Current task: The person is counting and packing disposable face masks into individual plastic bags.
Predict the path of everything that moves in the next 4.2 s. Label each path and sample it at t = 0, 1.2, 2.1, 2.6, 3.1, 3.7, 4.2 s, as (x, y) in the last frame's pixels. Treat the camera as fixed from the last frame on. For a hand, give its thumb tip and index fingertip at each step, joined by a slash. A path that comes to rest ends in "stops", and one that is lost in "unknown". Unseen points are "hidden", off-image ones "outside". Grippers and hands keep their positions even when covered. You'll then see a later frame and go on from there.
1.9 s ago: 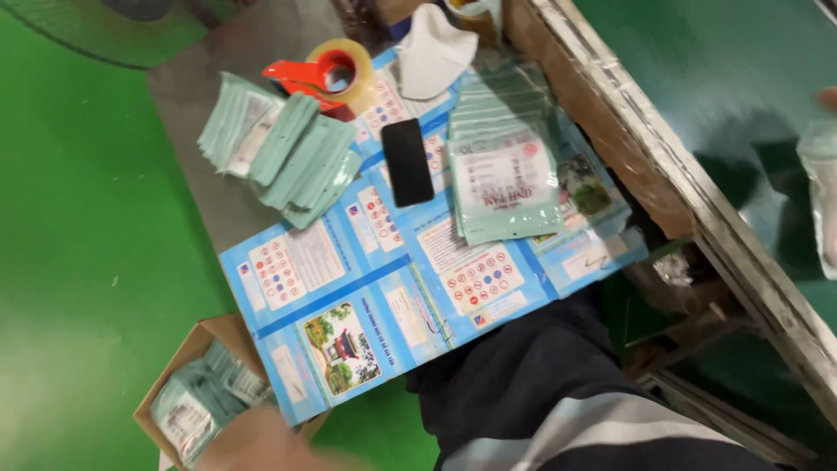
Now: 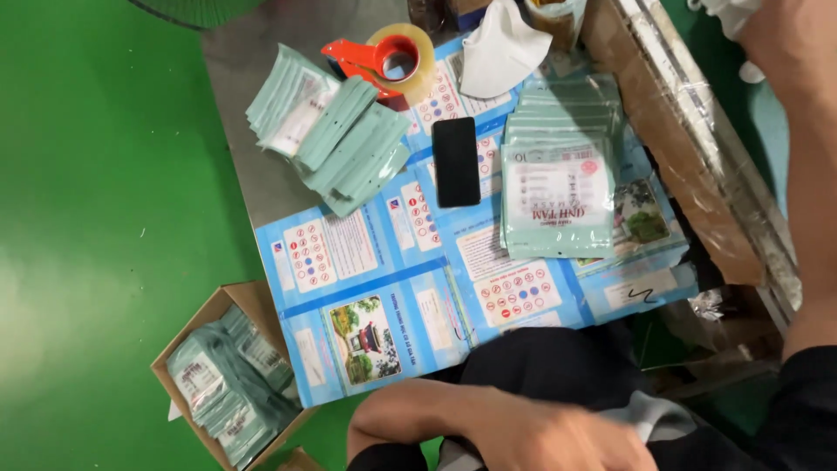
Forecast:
stack of white face masks: (735, 21) (500, 194) (443, 233) (437, 235) (435, 219) (439, 226) (438, 241)
left hand: outside (495, 224)/(493, 175) (445, 266)/(395, 213) (445, 275)/(402, 228) (425, 263)/(389, 241) (429, 268)/(416, 264) (439, 260)/(423, 253)
right hand: (752, 36)/(758, 12) (527, 220)/(510, 207) (459, 276)/(450, 183) (458, 282)/(445, 189) (448, 252)/(462, 174) (448, 260)/(454, 172) (445, 265)/(446, 205)

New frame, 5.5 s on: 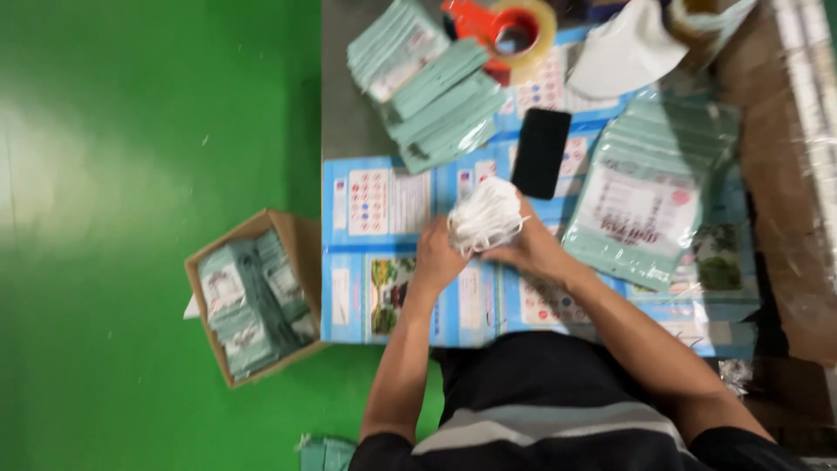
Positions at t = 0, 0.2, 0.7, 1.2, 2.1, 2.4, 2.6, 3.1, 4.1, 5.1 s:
stack of white face masks: (487, 216) (495, 205) (441, 256) (508, 182) (520, 212) (513, 247) (517, 253) (467, 232) (575, 238) (597, 225)
single white face mask: hidden hidden hidden hidden (483, 123) (563, 81) (603, 50) stops
green printed plastic bag: (634, 213) (634, 213) (634, 213) (634, 213) (634, 213) (634, 213) (634, 213) (634, 213) (608, 185) (682, 160)
left hand: (483, 244)/(465, 224) (491, 243)/(449, 192) (442, 205)/(455, 184) (487, 212)/(432, 181) (458, 147)/(455, 133) (541, 60)/(534, 75) (554, 74)/(541, 62) (467, 254)/(446, 198) (556, 234)/(553, 218) (566, 249)/(566, 247)
right hand: (481, 267)/(486, 196) (496, 233)/(503, 199) (504, 264)/(500, 220) (513, 209)/(516, 196) (525, 228)/(521, 216) (520, 272)/(519, 248) (525, 276)/(523, 262) (470, 244)/(486, 183) (589, 248)/(595, 239) (634, 208)/(648, 184)

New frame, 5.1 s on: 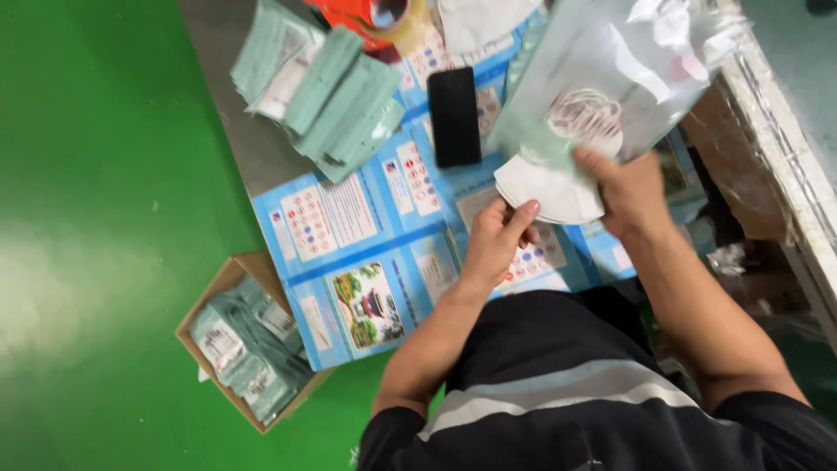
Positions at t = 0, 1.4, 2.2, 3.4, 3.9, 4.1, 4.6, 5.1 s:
green printed plastic bag: (615, 79) (558, 217) (587, 223) (636, 234) hidden hidden hidden hidden
left hand: (535, 205)/(537, 202) (548, 217)/(546, 208) (546, 217)/(552, 203) (599, 223)/(619, 211) (814, 152)/(791, 123) outside outside outside
right hand: (581, 146)/(589, 115) (579, 211)/(574, 202) (612, 218)/(612, 200) (651, 225)/(653, 207) unknown

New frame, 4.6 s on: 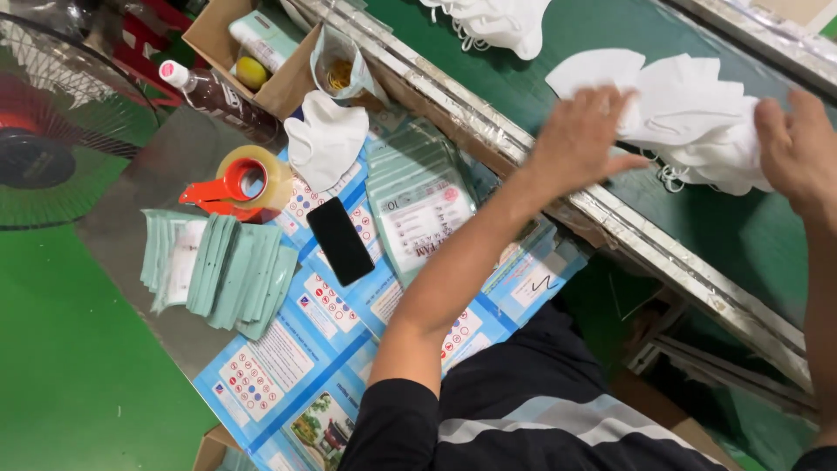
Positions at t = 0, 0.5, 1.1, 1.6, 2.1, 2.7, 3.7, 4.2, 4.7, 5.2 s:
stack of white face masks: (687, 120) (633, 95) (377, 339) (344, 371) (342, 341) (252, 364) (395, 296) (396, 323) (395, 306) (386, 261)
green printed plastic bag: (425, 225) (425, 225) (425, 225) (425, 225) (425, 225) (413, 221) (402, 228) (393, 224) (401, 203) (392, 233)
left hand: (647, 160)/(625, 92) (581, 126)/(602, 87) (386, 365)/(319, 336) (365, 373)/(304, 361) (353, 360)/(308, 346) (252, 382)/(256, 356) (372, 326)/(354, 298) (372, 314)/(361, 308) (377, 319)/(370, 298) (342, 329)/(358, 306)
right hand: (766, 103)/(794, 96) (704, 68)/(693, 62) (404, 342)/(395, 277) (384, 385)/(322, 342) (364, 344)/(337, 318) (421, 275)/(416, 265) (415, 295)/(413, 286) (393, 294)/(391, 297) (389, 303)/(383, 266) (384, 316)/(381, 299)

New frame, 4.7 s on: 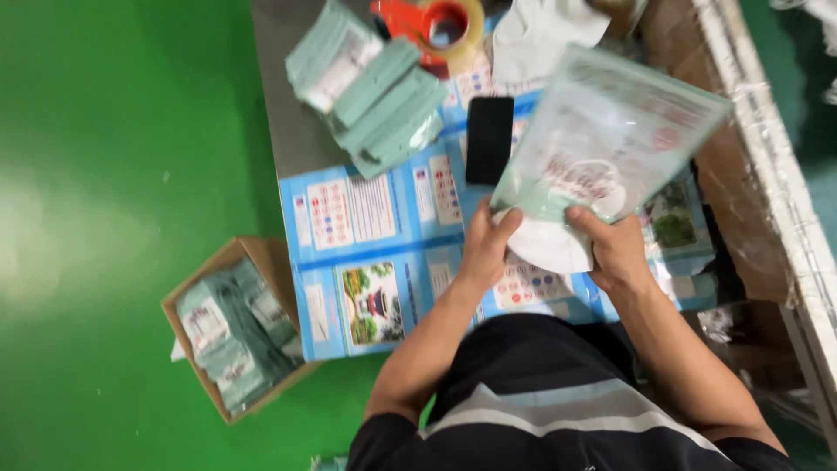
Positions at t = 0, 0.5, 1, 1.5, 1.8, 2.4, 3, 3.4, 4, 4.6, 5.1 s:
stack of white face masks: (562, 222) (590, 175) hidden hidden hidden hidden hidden hidden hidden hidden hidden
green printed plastic bag: (608, 137) (573, 161) (570, 222) (547, 239) (557, 240) (568, 246) (575, 238) (773, 311) hidden hidden hidden
stack of white face masks: hidden outside outside outside outside outside outside outside outside outside (549, 218)
left hand: (531, 224)/(526, 205) (511, 209)/(531, 200) (596, 245)/(598, 226) (558, 240)/(567, 229) (561, 237)/(558, 227) (559, 241)/(564, 227) (560, 230)/(574, 223) (762, 226)/(773, 197) outside outside (536, 246)/(530, 188)
right hand: (567, 215)/(573, 181) (532, 227)/(531, 212) (622, 234)/(653, 203) (595, 259)/(601, 243) (591, 244)/(593, 233) (589, 242)/(595, 229) (629, 243)/(630, 229) outside unknown

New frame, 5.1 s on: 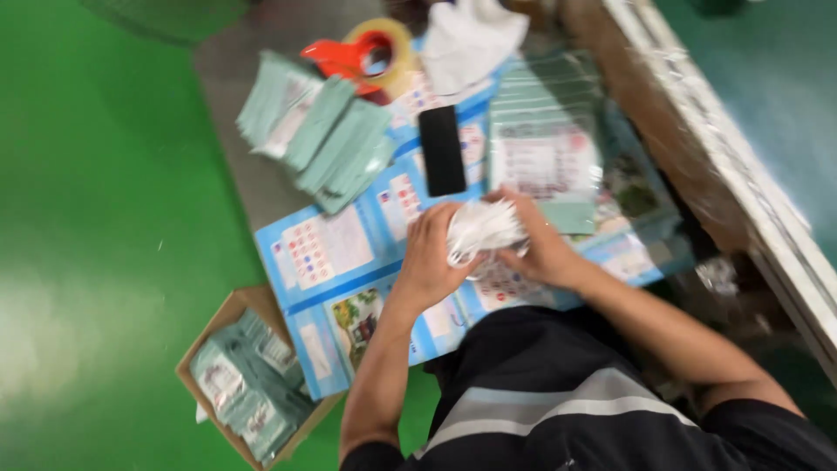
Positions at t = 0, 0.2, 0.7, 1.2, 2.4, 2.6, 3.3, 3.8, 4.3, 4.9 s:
stack of white face masks: (485, 230) (440, 264) (424, 269) (421, 248) (505, 223) (528, 194) (533, 240) (544, 260) (537, 207) hidden
green printed plastic bag: (544, 170) (544, 170) (544, 170) (540, 166) (548, 113) (504, 129) (564, 148) (556, 182) (577, 132) (550, 196)
left hand: (483, 257)/(462, 207) (449, 286)/(411, 241) (436, 289)/(403, 249) (413, 256)/(386, 231) (485, 213)/(486, 191) (494, 206)/(496, 187) (511, 223)/(505, 206) (521, 252)/(516, 226) (514, 232)/(515, 229) (486, 212)/(483, 210)
right hand: (499, 254)/(505, 191) (460, 281)/(449, 224) (439, 297)/(430, 218) (512, 236)/(506, 214) (569, 151)/(573, 153) (530, 191)/(532, 180) (585, 191)/(591, 140) (617, 163)/(564, 151) (550, 194)/(554, 161) (510, 310)/(508, 285)

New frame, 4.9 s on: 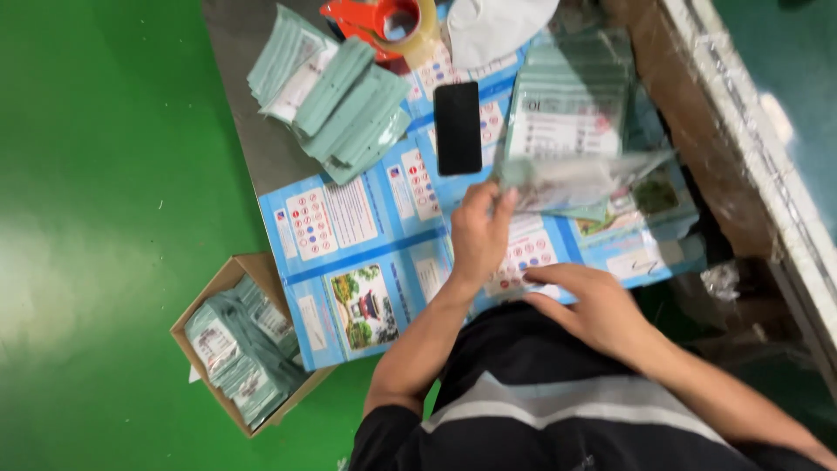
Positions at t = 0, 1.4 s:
green printed plastic bag: (582, 177) (595, 237)
left hand: (515, 190)/(511, 188) (573, 233)/(570, 222)
right hand: (534, 295)/(533, 268) (614, 225)/(616, 216)

